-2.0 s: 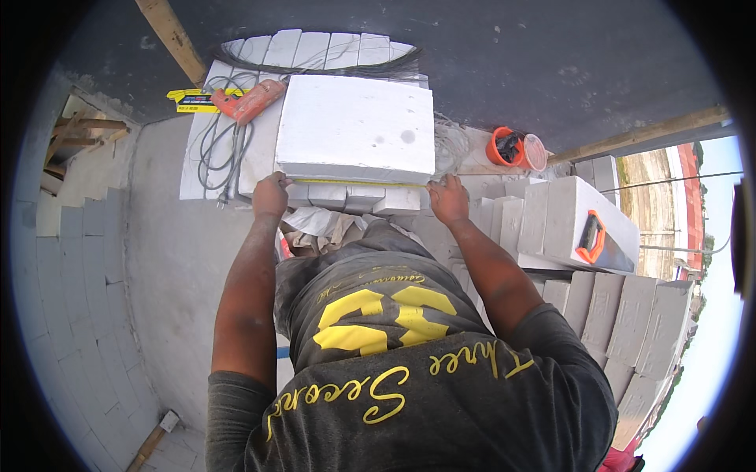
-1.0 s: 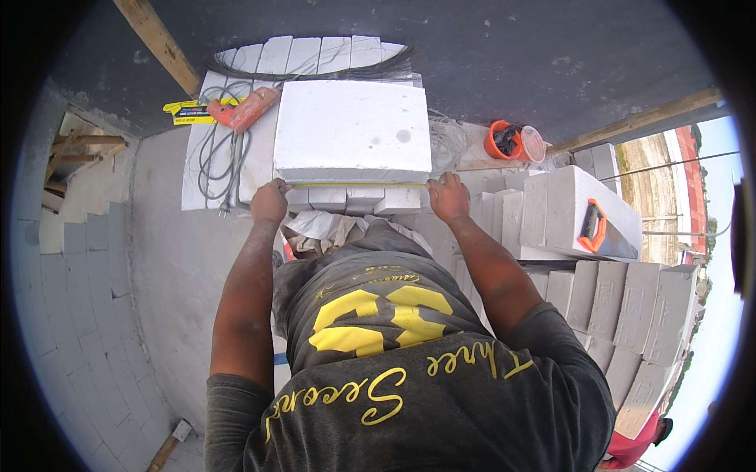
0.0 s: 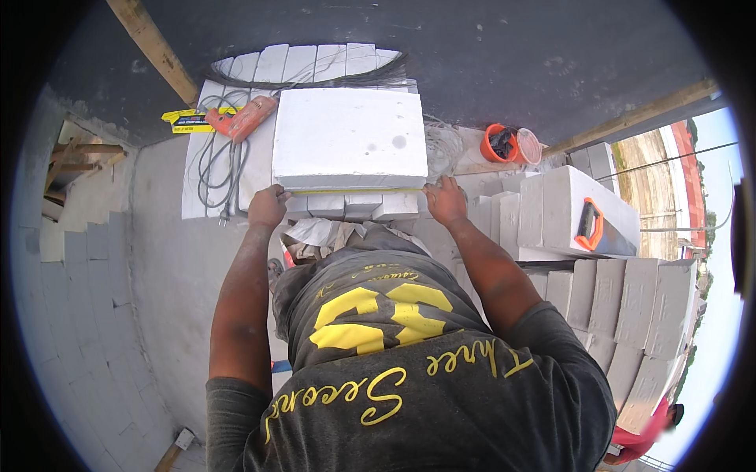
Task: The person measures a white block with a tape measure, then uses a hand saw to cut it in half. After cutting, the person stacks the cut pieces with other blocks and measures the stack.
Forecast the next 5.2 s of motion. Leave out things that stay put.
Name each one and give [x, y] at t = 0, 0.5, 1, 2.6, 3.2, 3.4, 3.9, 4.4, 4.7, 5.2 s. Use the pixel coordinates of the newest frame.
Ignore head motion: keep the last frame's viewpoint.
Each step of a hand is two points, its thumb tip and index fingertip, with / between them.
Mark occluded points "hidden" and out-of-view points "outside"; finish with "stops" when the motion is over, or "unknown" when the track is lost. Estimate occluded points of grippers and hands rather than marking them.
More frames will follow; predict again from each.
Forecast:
orange tape measure with yellow blade: [357, 191] [355, 191] [356, 191] [354, 190] [355, 190] [356, 190] [354, 190] [356, 191] [349, 197] [405, 265]
left hand: [288, 194]/[281, 192] [288, 195]/[284, 191] [288, 196]/[283, 191] [287, 193]/[283, 192] [285, 194]/[280, 191] [285, 194]/[280, 193] [283, 194]/[280, 193] [283, 194]/[280, 193] [278, 206]/[278, 199] [272, 169]/[269, 173]
right hand: [427, 193]/[428, 188] [428, 194]/[429, 189] [428, 195]/[428, 189] [427, 194]/[427, 189] [426, 196]/[424, 189] [426, 195]/[424, 188] [425, 195]/[423, 189] [425, 197]/[425, 192] [419, 204]/[418, 199] [428, 286]/[428, 285]

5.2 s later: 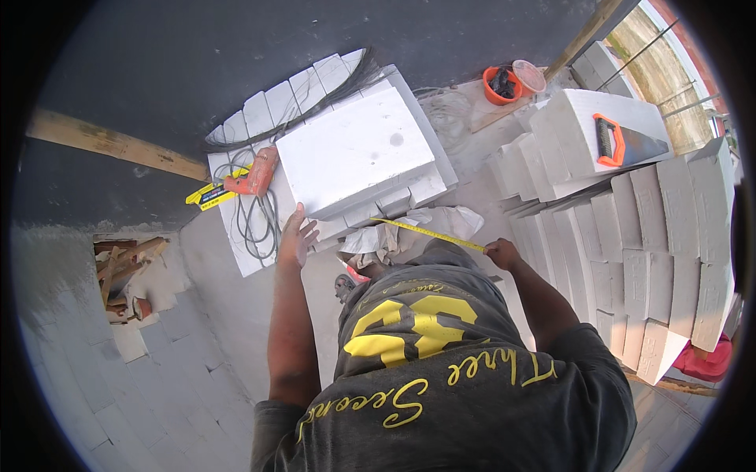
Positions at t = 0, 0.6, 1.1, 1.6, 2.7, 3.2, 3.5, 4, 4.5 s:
white concrete block: [354, 151] [354, 151] [354, 151] [354, 151] [356, 156] [350, 157] [346, 155] [346, 245] [405, 369]
orange tape measure with yellow blade: [455, 240] [487, 285] [461, 266] [456, 272] [437, 170] [425, 157] [420, 167] [391, 305] [404, 412]
left hand: [299, 209]/[299, 211] [293, 175]/[294, 179] [414, 201]/[408, 167] [440, 250]/[430, 247] [306, 170]/[307, 179] [296, 170]/[287, 166] [295, 170]/[279, 160] [287, 203]/[287, 183] [382, 298]/[394, 297]
right hand: [482, 251]/[482, 250] [478, 310]/[473, 311] [471, 302]/[467, 300] [448, 280]/[458, 263] [415, 147]/[430, 152] [395, 149]/[409, 157] [386, 165]/[400, 166] [372, 287]/[375, 278] [417, 399]/[409, 385]

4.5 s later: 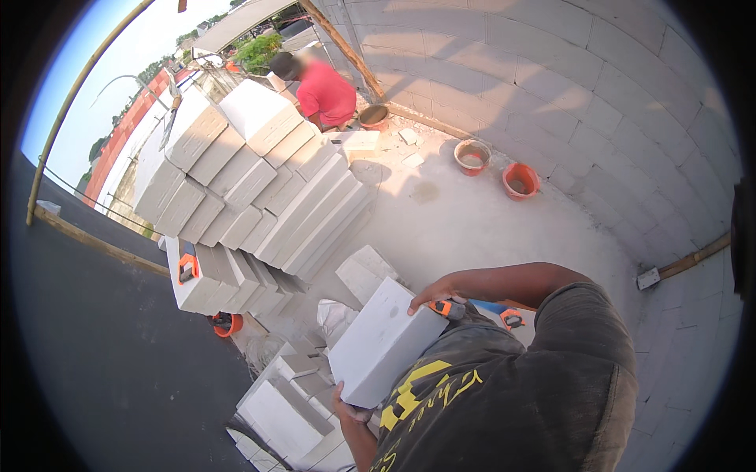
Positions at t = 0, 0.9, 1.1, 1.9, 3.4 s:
white concrete block: [384, 342] [313, 144] [293, 126] [274, 93] [238, 92]
orange tape measure with yellow blade: [445, 308] [434, 125] [444, 141] [421, 108] hidden
left hand: [341, 383]/[353, 368] [285, 218]/[288, 202] [275, 190]/[275, 183] [281, 117]/[272, 142] [243, 89]/[236, 110]
right hand: [410, 315]/[420, 319] [405, 99]/[395, 116] [417, 117]/[411, 131] [399, 105]/[402, 116] [409, 113]/[406, 120]

